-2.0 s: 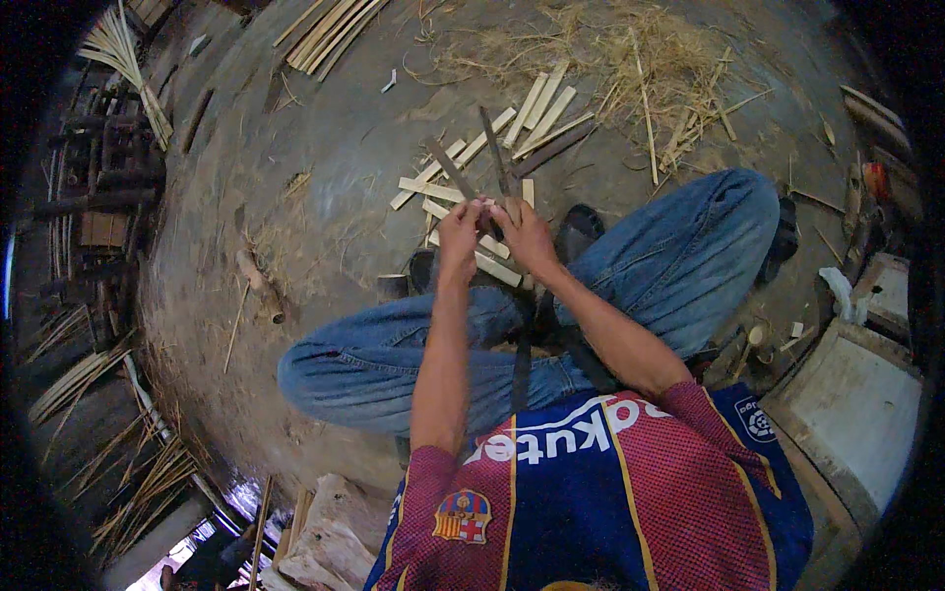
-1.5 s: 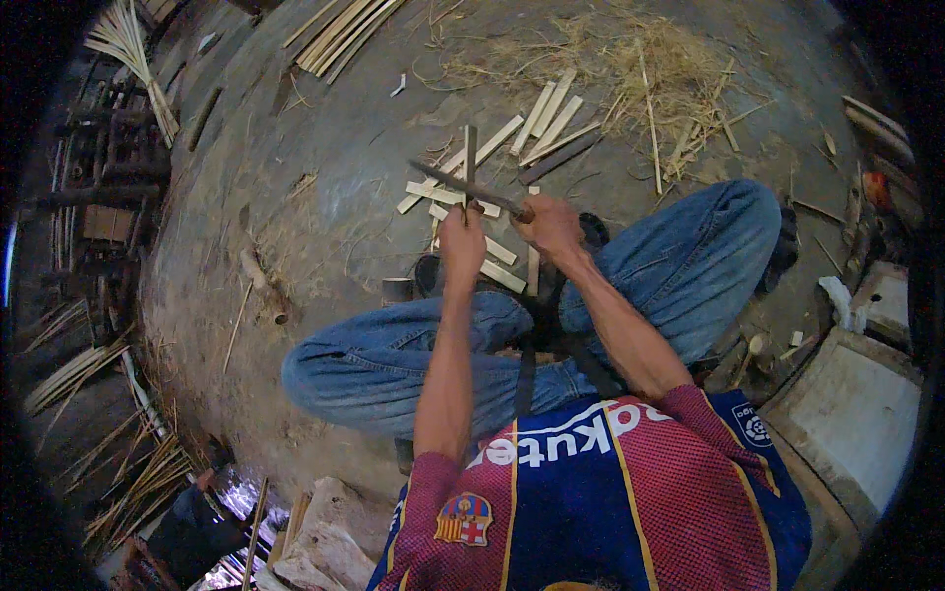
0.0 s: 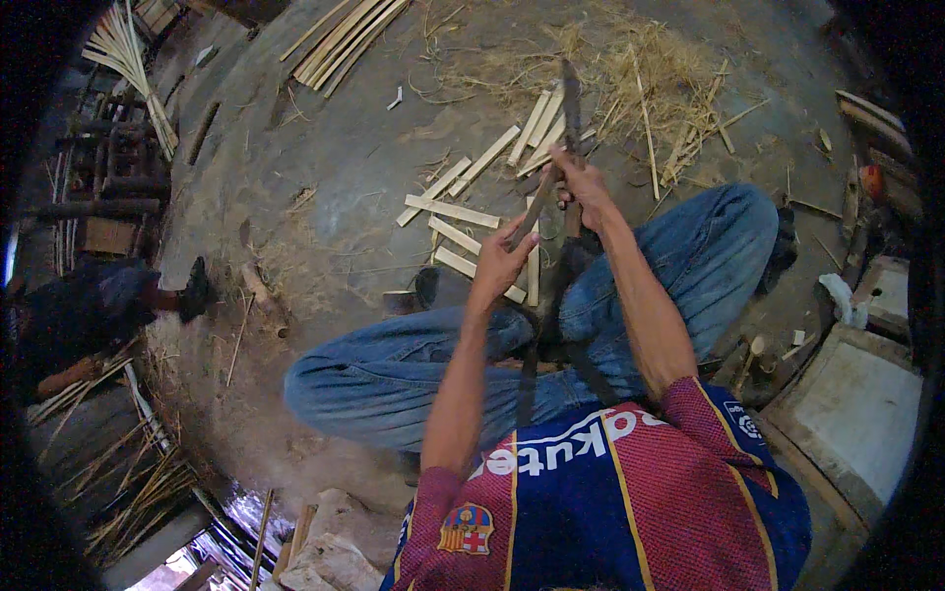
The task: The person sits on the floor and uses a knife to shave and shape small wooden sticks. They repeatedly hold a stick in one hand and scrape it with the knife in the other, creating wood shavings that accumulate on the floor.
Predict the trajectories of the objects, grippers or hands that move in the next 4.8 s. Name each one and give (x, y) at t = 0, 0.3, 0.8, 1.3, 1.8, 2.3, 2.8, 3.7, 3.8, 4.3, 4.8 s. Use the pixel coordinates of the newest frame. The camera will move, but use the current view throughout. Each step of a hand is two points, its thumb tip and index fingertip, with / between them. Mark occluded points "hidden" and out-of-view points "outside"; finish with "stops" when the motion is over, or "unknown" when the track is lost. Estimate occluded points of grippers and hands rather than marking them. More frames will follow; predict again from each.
long knife with wooden handle: (571, 137) (527, 188) (496, 198) (493, 218) (487, 224) (450, 246) (476, 247) (457, 254) (448, 248) (462, 254) (483, 254)
flat bamboo strip with one dark side: (532, 210) (511, 216) (420, 224) (419, 223) (422, 223) (423, 224) (421, 224) (424, 224) (420, 227) (420, 228) (426, 222)
left hand: (535, 234)/(529, 217) (519, 235)/(499, 217) (412, 219)/(412, 217) (399, 224)/(404, 219) (383, 228)/(401, 227) (390, 235)/(404, 250) (392, 236)/(399, 249) (387, 239)/(399, 247) (387, 240)/(400, 249) (391, 235)/(406, 245) (392, 231)/(404, 239)
right hand: (554, 154)/(555, 176) (505, 191)/(522, 192) (498, 230)/(520, 232) (498, 239)/(518, 234) (503, 250)/(522, 247) (468, 272)/(478, 270) (489, 265)/(501, 266) (472, 274)/(485, 268) (470, 277)/(484, 271) (486, 274)/(497, 277) (494, 269)/(506, 272)

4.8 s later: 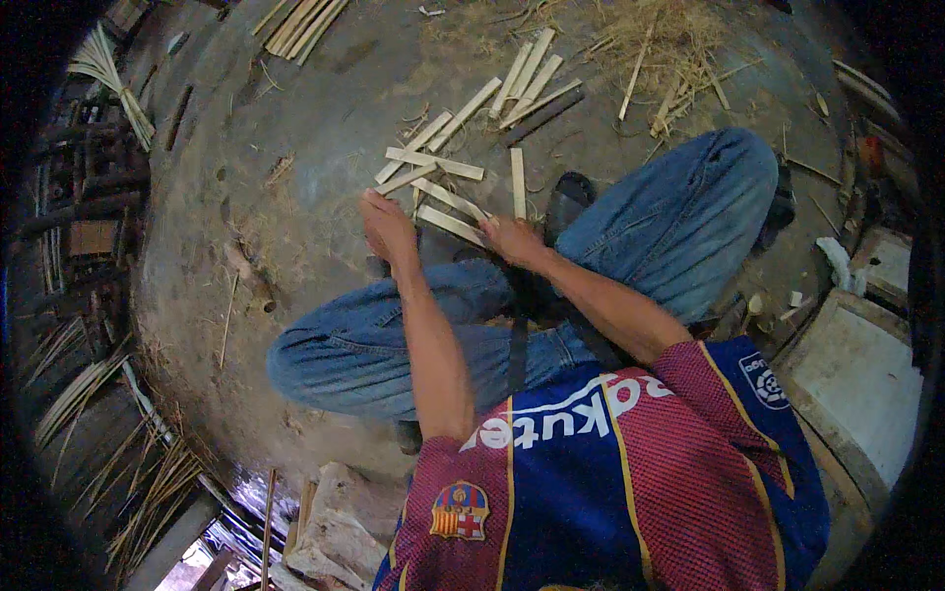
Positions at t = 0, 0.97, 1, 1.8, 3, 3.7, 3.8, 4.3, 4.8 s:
long knife with wooden handle: (465, 210) (456, 137) (457, 139) (474, 162) (539, 118) (501, 151) (522, 135) (460, 148) (477, 168)
flat bamboo strip with one dark side: (403, 180) (449, 178) (449, 178) (478, 214) (479, 225) (465, 222) (449, 208) (412, 189) (408, 172)
left hand: (368, 192)/(382, 199) (453, 176)/(464, 174) (457, 178)/(468, 176) (484, 217)/(493, 221) (487, 238)/(495, 235) (476, 223)/(478, 226) (457, 214)/(461, 212) (366, 183)/(371, 178) (378, 173)/(379, 169)
right hand: (478, 225)/(491, 228) (491, 171)/(501, 164) (495, 172)/(507, 164) (522, 177)/(525, 167) (544, 131)/(556, 131) (514, 178)/(519, 172) (516, 169)/(528, 167) (470, 193)/(479, 200) (492, 199)/(515, 200)

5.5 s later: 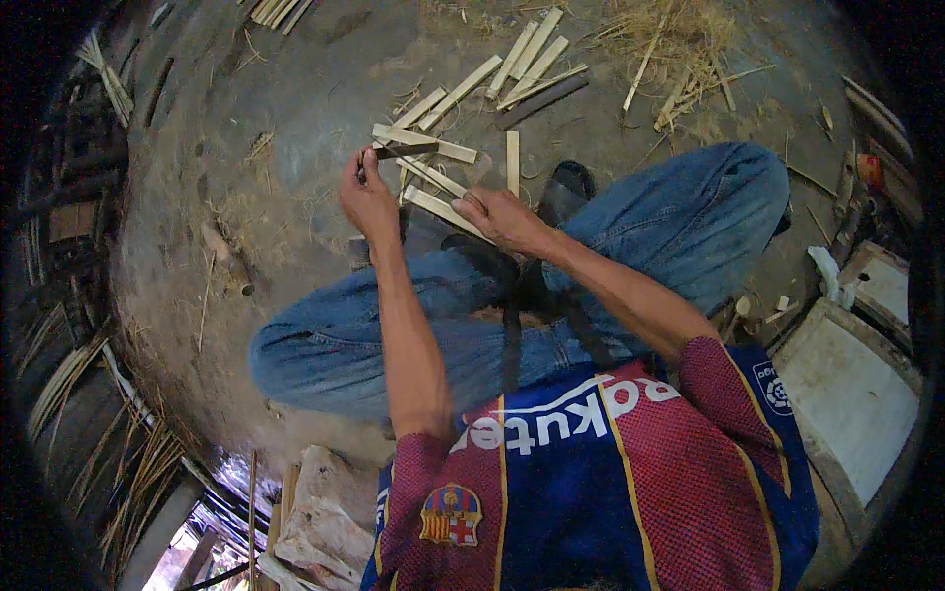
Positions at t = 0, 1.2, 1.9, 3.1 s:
long knife with wooden handle: (437, 185) (464, 193) (452, 181) hidden
flat bamboo strip with one dark side: (403, 151) (403, 152) (401, 143) (460, 208)
left hand: (371, 152)/(370, 150) (373, 151)/(375, 146) (378, 151)/(374, 149) (449, 181)/(443, 171)
right hand: (464, 203)/(480, 211) (477, 206)/(493, 220) (466, 205)/(484, 217) (539, 119)/(565, 119)

